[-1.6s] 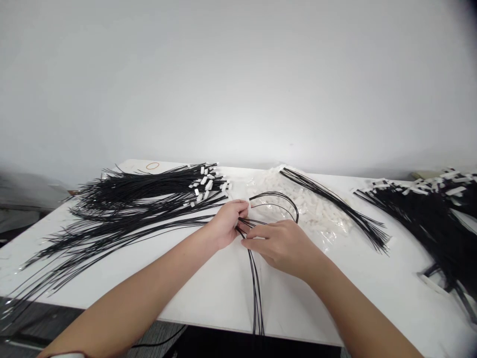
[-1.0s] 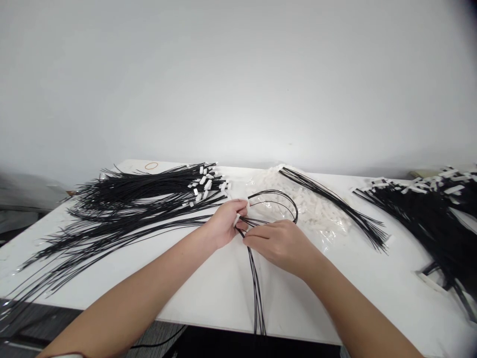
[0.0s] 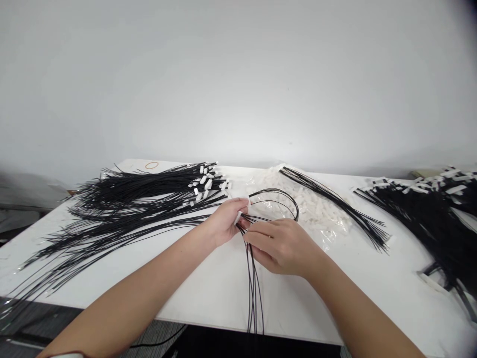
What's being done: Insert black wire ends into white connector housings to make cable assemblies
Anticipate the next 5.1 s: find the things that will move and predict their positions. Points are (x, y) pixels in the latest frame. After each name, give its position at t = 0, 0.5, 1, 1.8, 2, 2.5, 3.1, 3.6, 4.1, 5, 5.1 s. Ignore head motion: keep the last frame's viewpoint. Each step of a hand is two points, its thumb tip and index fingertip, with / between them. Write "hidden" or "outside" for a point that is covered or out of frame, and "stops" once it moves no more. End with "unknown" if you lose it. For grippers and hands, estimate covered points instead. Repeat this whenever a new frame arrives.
black wire harness with white connectors: (280, 206) (280, 206) (280, 206) (281, 206) (282, 206) (282, 203) (281, 220) (276, 227) (276, 228) (273, 237) (273, 238)
right hand: (258, 242)/(253, 245) (262, 236)/(252, 243) (264, 234)/(253, 241) (252, 240)/(257, 246) (255, 235)/(259, 242) (262, 226)/(256, 234) (347, 172)/(332, 173) (283, 202)/(287, 209) (281, 207)/(284, 215) (272, 210)/(268, 211) (272, 210)/(268, 211)

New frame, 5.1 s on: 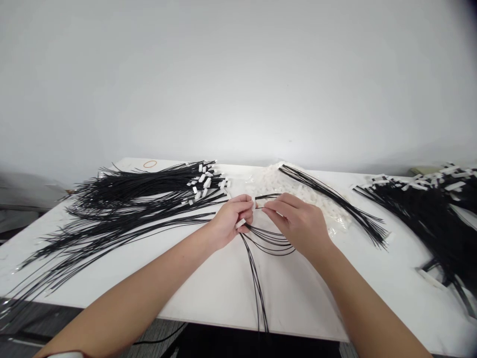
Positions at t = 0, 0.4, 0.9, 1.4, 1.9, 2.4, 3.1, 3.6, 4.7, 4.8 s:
black wire harness with white connectors: (272, 236) (272, 237) (279, 203) (281, 204) (281, 201) (277, 217) (274, 225) (274, 225) (271, 237) (270, 235)
left hand: (255, 204)/(251, 207) (256, 205)/(250, 207) (249, 199)/(242, 202) (249, 200)/(242, 203) (250, 200)/(242, 204) (248, 200)/(243, 202) (251, 197)/(246, 202) (251, 198)/(247, 202) (256, 202)/(252, 207) (255, 201)/(249, 207)
right hand: (271, 208)/(268, 209) (271, 209)/(268, 211) (260, 235)/(262, 240) (255, 235)/(261, 248) (251, 235)/(253, 238) (342, 181)/(316, 179) (280, 201)/(282, 202) (278, 203)/(278, 205) (272, 210)/(269, 210) (273, 208)/(268, 205)

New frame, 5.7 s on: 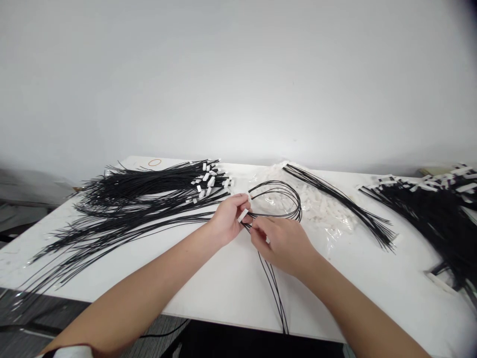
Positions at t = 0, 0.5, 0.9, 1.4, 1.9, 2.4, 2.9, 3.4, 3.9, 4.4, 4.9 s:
black wire harness with white connectors: (285, 204) (279, 198) (283, 215) (284, 219) (278, 225) (279, 226) (278, 228) (275, 230) (275, 236) (282, 198) (285, 198)
left hand: (251, 197)/(245, 200) (249, 198)/(243, 200) (250, 198)/(243, 201) (253, 198)/(245, 202) (255, 193)/(250, 200) (255, 193)/(253, 200) (256, 193)/(253, 200) (258, 195)/(256, 201) (260, 200)/(257, 206) (254, 196)/(246, 203) (251, 197)/(244, 201)
right hand: (259, 229)/(260, 234) (278, 215)/(278, 224) (358, 168)/(344, 171) (326, 176)/(316, 174) (288, 208)/(287, 215) (288, 209)/(287, 217) (286, 207)/(287, 217) (280, 208)/(276, 201) (276, 209)/(272, 208) (267, 226)/(261, 232) (266, 230)/(259, 239)

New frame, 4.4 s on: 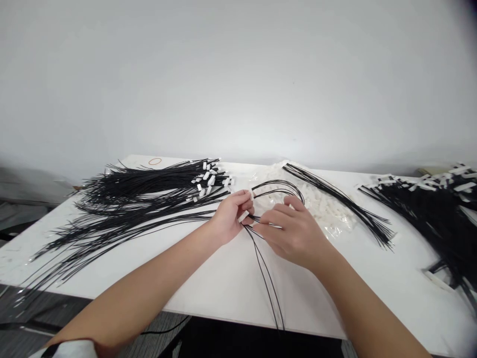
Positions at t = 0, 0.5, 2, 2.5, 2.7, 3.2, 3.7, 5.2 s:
black wire harness with white connectors: (282, 196) (285, 196) (279, 222) (280, 222) (281, 223) (279, 226) (275, 231) (276, 209)
left hand: (254, 194)/(246, 201) (251, 196)/(244, 199) (255, 192)/(252, 198) (257, 192)/(253, 198) (257, 193)/(254, 198) (260, 196)/(255, 200) (261, 199)/(258, 202) (244, 191)/(237, 195)
right hand: (267, 224)/(261, 230) (265, 228)/(258, 237) (281, 207)/(275, 206) (282, 205)/(276, 206) (282, 203)/(276, 207) (282, 204)/(277, 211) (274, 208)/(270, 213) (343, 167)/(335, 163)

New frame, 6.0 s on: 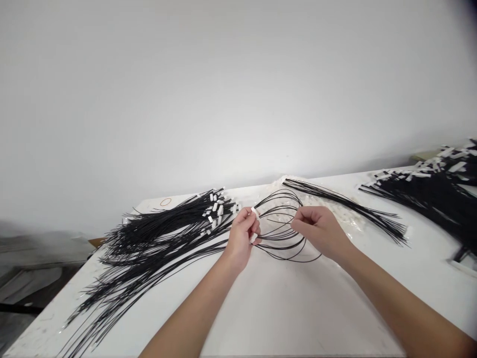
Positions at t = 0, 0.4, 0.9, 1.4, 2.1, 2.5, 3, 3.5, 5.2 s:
black wire harness with white connectors: (285, 234) (287, 237) (285, 241) (291, 244) (289, 247) (289, 251) (294, 245) (308, 212) (309, 203)
left hand: (257, 212)/(257, 219) (260, 213)/(260, 218) (260, 213)/(261, 218) (263, 215)/(262, 221) (266, 218)/(266, 222) (266, 220)/(266, 226) (268, 221)/(267, 224) (257, 218)/(242, 205) (228, 200)/(225, 201)
right hand: (296, 226)/(305, 233) (294, 228)/(302, 233) (297, 234)/(301, 241) (297, 220)/(295, 226) (287, 227)/(283, 228) (285, 228)/(282, 230) (291, 213)/(292, 208) (371, 173)/(344, 175) (366, 173)/(325, 177)

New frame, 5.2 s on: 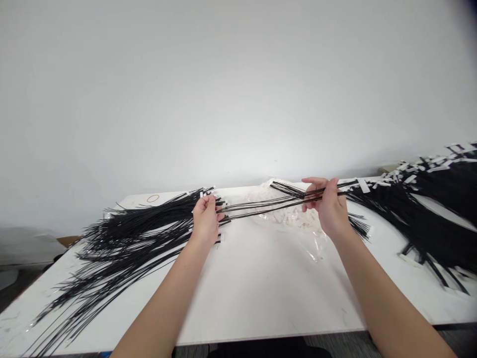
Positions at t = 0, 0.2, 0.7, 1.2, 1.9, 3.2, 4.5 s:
black wire harness with white connectors: (291, 202) (289, 203) (287, 206) (391, 179) (418, 210) hidden hidden
black wire harness with one white connector: (142, 272) (142, 272) (142, 272) (142, 272) (142, 272) (146, 273) (154, 270)
small white connector housing: hidden hidden hidden hidden hidden (282, 213) (253, 224)
left hand: (218, 197)/(215, 199) (219, 202)/(215, 201) (223, 201)/(221, 203) (240, 209)/(238, 207) (246, 214)/(246, 214) (231, 238)/(237, 230) (248, 229)/(250, 232)
right hand: (336, 177)/(305, 180) (326, 180)/(301, 188) (282, 201)/(277, 210) (388, 172)/(383, 174) (429, 200)/(417, 198) (282, 216)/(280, 212) (264, 231)/(257, 229)

